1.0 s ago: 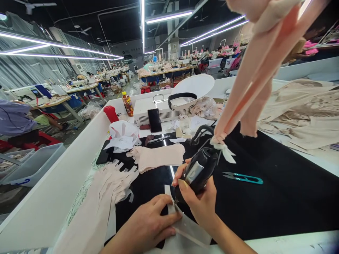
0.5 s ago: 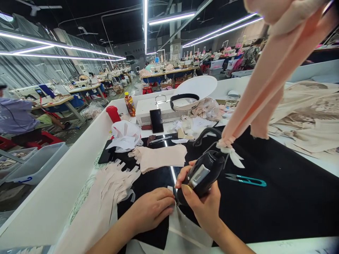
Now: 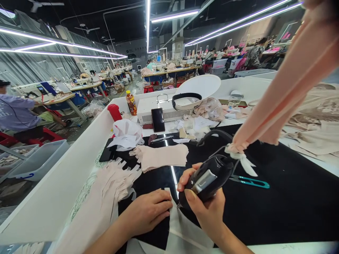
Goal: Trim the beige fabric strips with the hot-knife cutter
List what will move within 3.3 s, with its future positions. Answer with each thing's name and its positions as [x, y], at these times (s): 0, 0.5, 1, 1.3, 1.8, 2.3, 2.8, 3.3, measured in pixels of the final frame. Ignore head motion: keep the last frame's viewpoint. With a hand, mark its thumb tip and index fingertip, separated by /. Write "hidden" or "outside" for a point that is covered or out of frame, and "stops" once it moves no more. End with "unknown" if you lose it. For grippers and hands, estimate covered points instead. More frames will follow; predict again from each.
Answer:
black hot-knife cutter: [208, 179] [204, 169] [203, 167] [212, 160] [257, 144] stops
beige fabric piece: [181, 236] [180, 236] [179, 236] [179, 234] [178, 230] [176, 233] [152, 216] [156, 172]
left hand: [170, 213]/[178, 208] [170, 214]/[175, 212] [170, 214]/[176, 212] [167, 198]/[173, 199] [158, 196]/[164, 205] [151, 209]/[158, 216] [150, 201]/[163, 203] [147, 157]/[149, 162]
right hand: [182, 185]/[194, 172] [182, 176]/[191, 164] [181, 174]/[190, 165] [192, 168]/[198, 157] [202, 186]/[197, 184] [169, 213]/[169, 228] [156, 204]/[160, 208] [167, 168]/[167, 166]

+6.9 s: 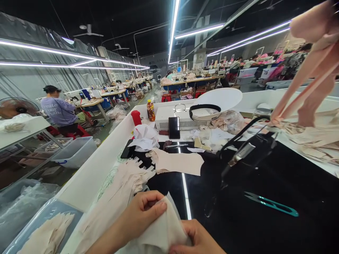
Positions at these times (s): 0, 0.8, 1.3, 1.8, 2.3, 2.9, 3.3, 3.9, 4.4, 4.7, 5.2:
black hot-knife cutter: [243, 157] [243, 157] [243, 157] [243, 157] [263, 162] [236, 167] [232, 167] [231, 169] [231, 169] [235, 168] [232, 170]
beige fabric piece: [162, 229] [179, 213] [176, 211] [177, 219] [172, 224] [172, 219] stops
left hand: [170, 203]/[166, 213] [181, 190]/[185, 190] [193, 218]/[200, 217] [197, 227]/[204, 227] [209, 228]/[209, 215] [209, 228]/[206, 215] [206, 225]/[206, 215] [203, 225]/[205, 215] [203, 227]/[204, 216] [204, 227]/[204, 215] [206, 226]/[205, 215]
right hand: outside/[172, 252] [212, 225]/[203, 216] unknown

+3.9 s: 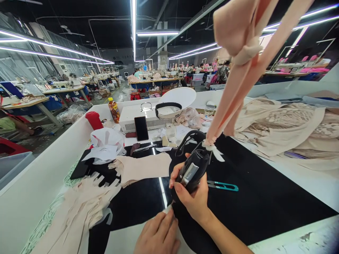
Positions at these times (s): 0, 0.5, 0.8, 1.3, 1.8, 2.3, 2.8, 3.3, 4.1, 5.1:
black hot-knife cutter: [192, 171] [192, 171] [195, 170] [193, 172] [193, 171] [192, 171] [187, 173] [222, 189] [225, 206] [222, 206]
beige fabric piece: [141, 238] [140, 239] [141, 240] [141, 240] [141, 241] [141, 241] [141, 243] [131, 239] [130, 238] [130, 234]
left hand: [175, 234]/[176, 219] [175, 235]/[176, 220] [176, 235]/[176, 220] [177, 234]/[177, 220] [175, 233]/[176, 219] [174, 231]/[175, 219] [175, 231]/[176, 218] [151, 224]/[156, 209] [185, 246]/[187, 247] [182, 241]/[183, 252]
right hand: [173, 180]/[184, 168] [173, 179]/[184, 169] [175, 177]/[187, 169] [174, 179]/[185, 169] [173, 177]/[184, 170] [171, 178]/[182, 173] [169, 179]/[180, 173] [199, 198]/[210, 172] [199, 214]/[211, 184] [193, 213]/[208, 194]

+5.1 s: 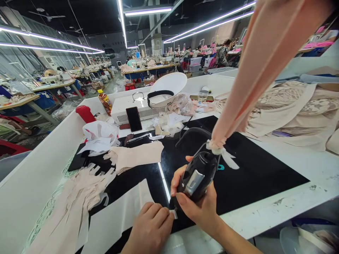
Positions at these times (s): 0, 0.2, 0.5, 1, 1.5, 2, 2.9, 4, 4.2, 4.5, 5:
black hot-knife cutter: [197, 181] [200, 179] [197, 181] [198, 182] [203, 188] [205, 188] [193, 178] [186, 179] [184, 179] [199, 179] [193, 178]
left hand: [170, 214]/[171, 222] [169, 213]/[172, 219] [169, 214]/[171, 224] [169, 214]/[170, 224] [170, 217]/[171, 224] [163, 219]/[168, 215] [164, 220]/[166, 218] [164, 219]/[166, 218] [164, 219]/[167, 218] [163, 221]/[167, 218] [162, 218]/[166, 216]
right hand: [173, 189]/[186, 172] [175, 188]/[188, 168] [174, 189]/[187, 166] [174, 187]/[186, 164] [183, 196]/[192, 167] [183, 198]/[192, 168] [173, 188]/[186, 159] [167, 188]/[179, 160] [165, 185]/[178, 161] [175, 189]/[188, 161] [173, 184]/[186, 161]

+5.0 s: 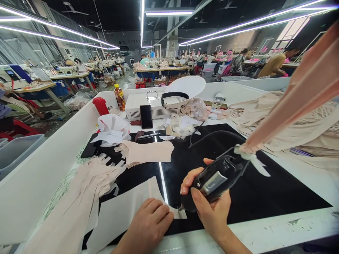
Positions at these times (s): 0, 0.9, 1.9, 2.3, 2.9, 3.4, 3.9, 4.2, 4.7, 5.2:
black hot-knife cutter: [214, 181] [225, 191] [214, 160] [205, 159] [193, 161] [185, 165] [192, 162] [190, 162] [190, 169] [191, 178]
beige fabric piece: [132, 207] [133, 208] [152, 203] [155, 214] [150, 217] [149, 219] [149, 218] [149, 219] [149, 220] [148, 222]
left hand: [170, 216]/[174, 215] [171, 216]/[174, 217] [150, 211]/[157, 214] [163, 204]/[164, 197] [166, 220]/[165, 196] [165, 219]/[172, 187] [166, 221]/[164, 197] [166, 220]/[167, 195] [165, 219]/[171, 191] [164, 222]/[174, 185]
right hand: [192, 184]/[206, 163] [199, 198]/[212, 169] [193, 165]/[207, 157] [184, 167]/[198, 158] [174, 167]/[187, 158] [165, 174]/[178, 165] [172, 167]/[185, 158] [171, 168]/[183, 161] [172, 175]/[183, 168] [169, 184]/[185, 162]

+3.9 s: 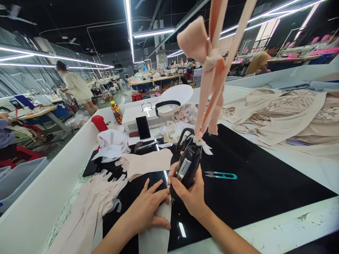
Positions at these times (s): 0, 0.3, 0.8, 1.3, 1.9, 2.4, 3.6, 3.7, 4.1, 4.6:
black hot-knife cutter: [187, 168] [185, 168] [186, 175] [187, 184] [185, 188] [191, 185] [201, 185] [202, 184] [200, 184] [199, 186]
left hand: [173, 235]/[169, 208] [173, 234]/[172, 206] [172, 232]/[175, 201] [171, 236]/[177, 193] [170, 233]/[176, 192] [153, 229]/[157, 231] [148, 243]/[159, 240] [152, 243]/[161, 239] [161, 239]/[170, 238] [148, 217]/[160, 212]
right hand: [169, 175]/[180, 165] [168, 176]/[179, 168] [169, 184]/[179, 175] [167, 193]/[180, 169] [167, 196]/[178, 170] [169, 195]/[182, 183] [182, 195]/[190, 167] [182, 195]/[190, 167] [181, 195]/[189, 168] [183, 190]/[190, 167]

